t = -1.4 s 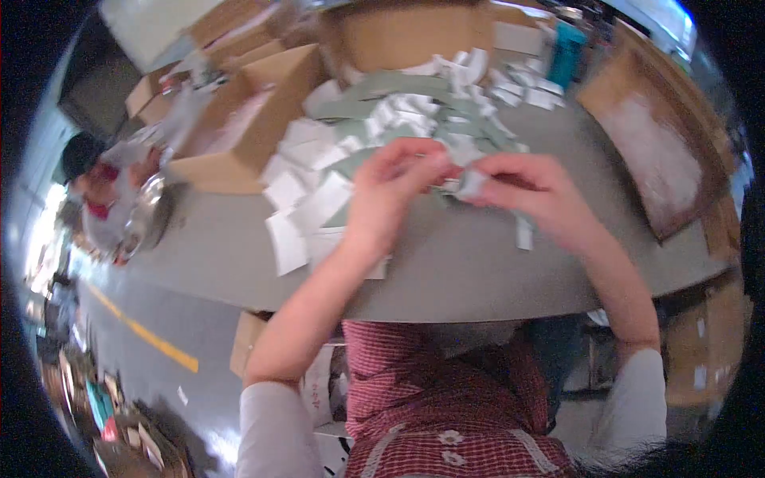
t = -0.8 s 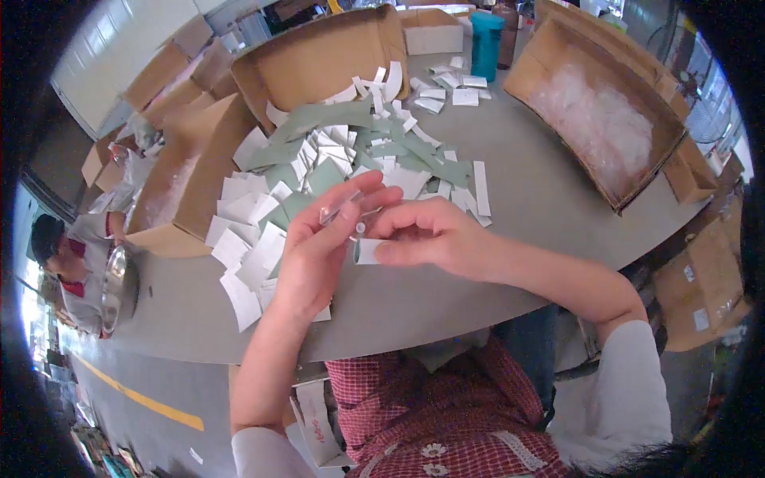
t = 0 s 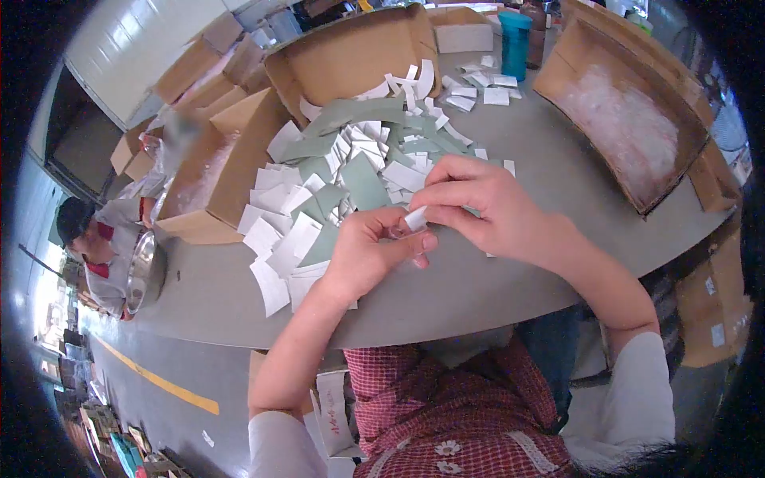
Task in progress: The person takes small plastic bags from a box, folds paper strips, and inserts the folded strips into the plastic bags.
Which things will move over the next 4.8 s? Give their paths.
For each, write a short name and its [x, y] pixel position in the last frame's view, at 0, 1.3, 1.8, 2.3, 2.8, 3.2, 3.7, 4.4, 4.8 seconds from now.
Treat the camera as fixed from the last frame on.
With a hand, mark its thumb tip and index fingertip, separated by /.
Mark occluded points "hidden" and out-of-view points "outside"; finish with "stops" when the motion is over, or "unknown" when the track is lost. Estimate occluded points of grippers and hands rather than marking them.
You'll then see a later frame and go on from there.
folded white paper strip: [416, 219] hidden hidden [426, 217] [425, 224] [428, 232] [430, 229] [436, 259] [432, 234]
small clear plastic bag: [405, 238] [413, 220] [419, 216] [422, 218] [423, 221] [425, 227] [427, 226] [431, 256] [429, 229]
left hand: [430, 239]/[426, 238] [431, 222]/[441, 220] [432, 240]/[432, 206] [427, 242]/[423, 185] [414, 214]/[427, 199] [426, 226]/[434, 212] [407, 213]/[426, 208] [410, 215]/[424, 191] [425, 230]/[411, 187]
right hand: [434, 219]/[421, 206] [427, 217]/[421, 209] [416, 231]/[419, 209] [434, 202]/[437, 192] [440, 223]/[443, 204] [443, 218]/[448, 203] [438, 212]/[431, 197] [420, 238]/[424, 224] [422, 212]/[425, 203]

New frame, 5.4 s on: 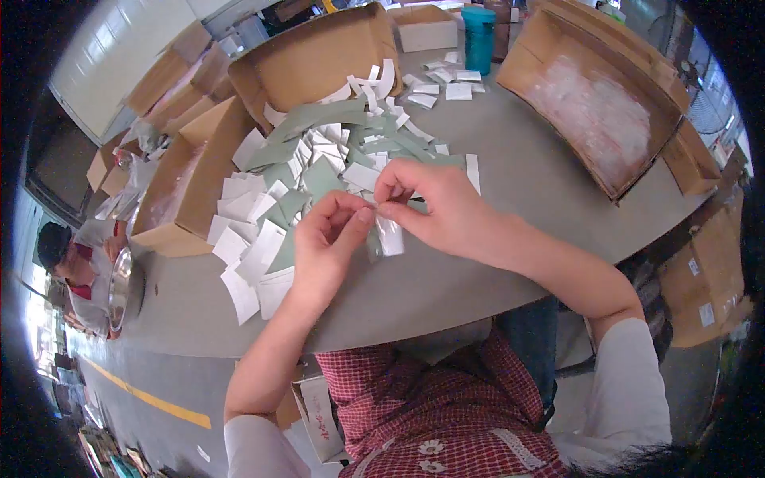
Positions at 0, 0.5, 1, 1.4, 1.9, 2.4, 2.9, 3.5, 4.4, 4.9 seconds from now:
folded white paper strip: [390, 235] [384, 239] [377, 247] [377, 260] [376, 265] [353, 237] [360, 225] [481, 77] stops
small clear plastic bag: [386, 233] [377, 236] [372, 245] [375, 256] [373, 261] [353, 234] [360, 225] [481, 77] stops
small clear plastic bag: hidden hidden hidden hidden hidden hidden hidden hidden [518, 47] [364, 179]
small clear plastic bag: hidden hidden hidden hidden hidden hidden hidden hidden [527, 52] [389, 157]
left hand: [368, 214]/[367, 207] [355, 206]/[361, 209] [356, 220]/[354, 221] [364, 227]/[362, 226] [361, 230]/[359, 228] [347, 206]/[350, 210] [363, 223]/[384, 240] [355, 209]/[365, 202] [360, 209]/[366, 200] [384, 228]/[354, 173]
right hand: [384, 210]/[388, 201] [383, 213]/[390, 207] [379, 221]/[382, 213] [383, 234]/[389, 222] [386, 244]/[392, 231] [385, 218]/[394, 214] [382, 214]/[386, 216] [528, 83]/[528, 73] [543, 61]/[540, 56] [414, 157]/[404, 171]

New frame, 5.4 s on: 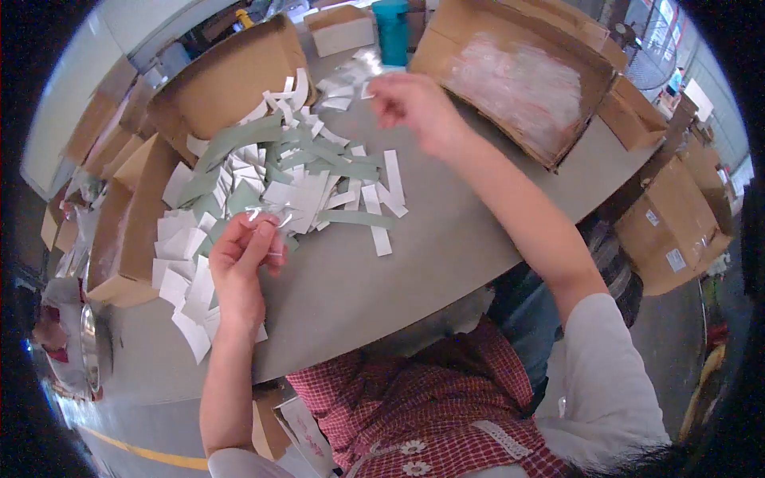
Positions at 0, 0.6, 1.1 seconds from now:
small clear plastic bag: [268, 229] [301, 245] [300, 243]
left hand: [266, 222]/[272, 219] [317, 254]/[289, 206] [276, 228]/[285, 224]
right hand: [379, 87]/[372, 96] [302, 254]/[284, 203] [317, 242]/[310, 231]

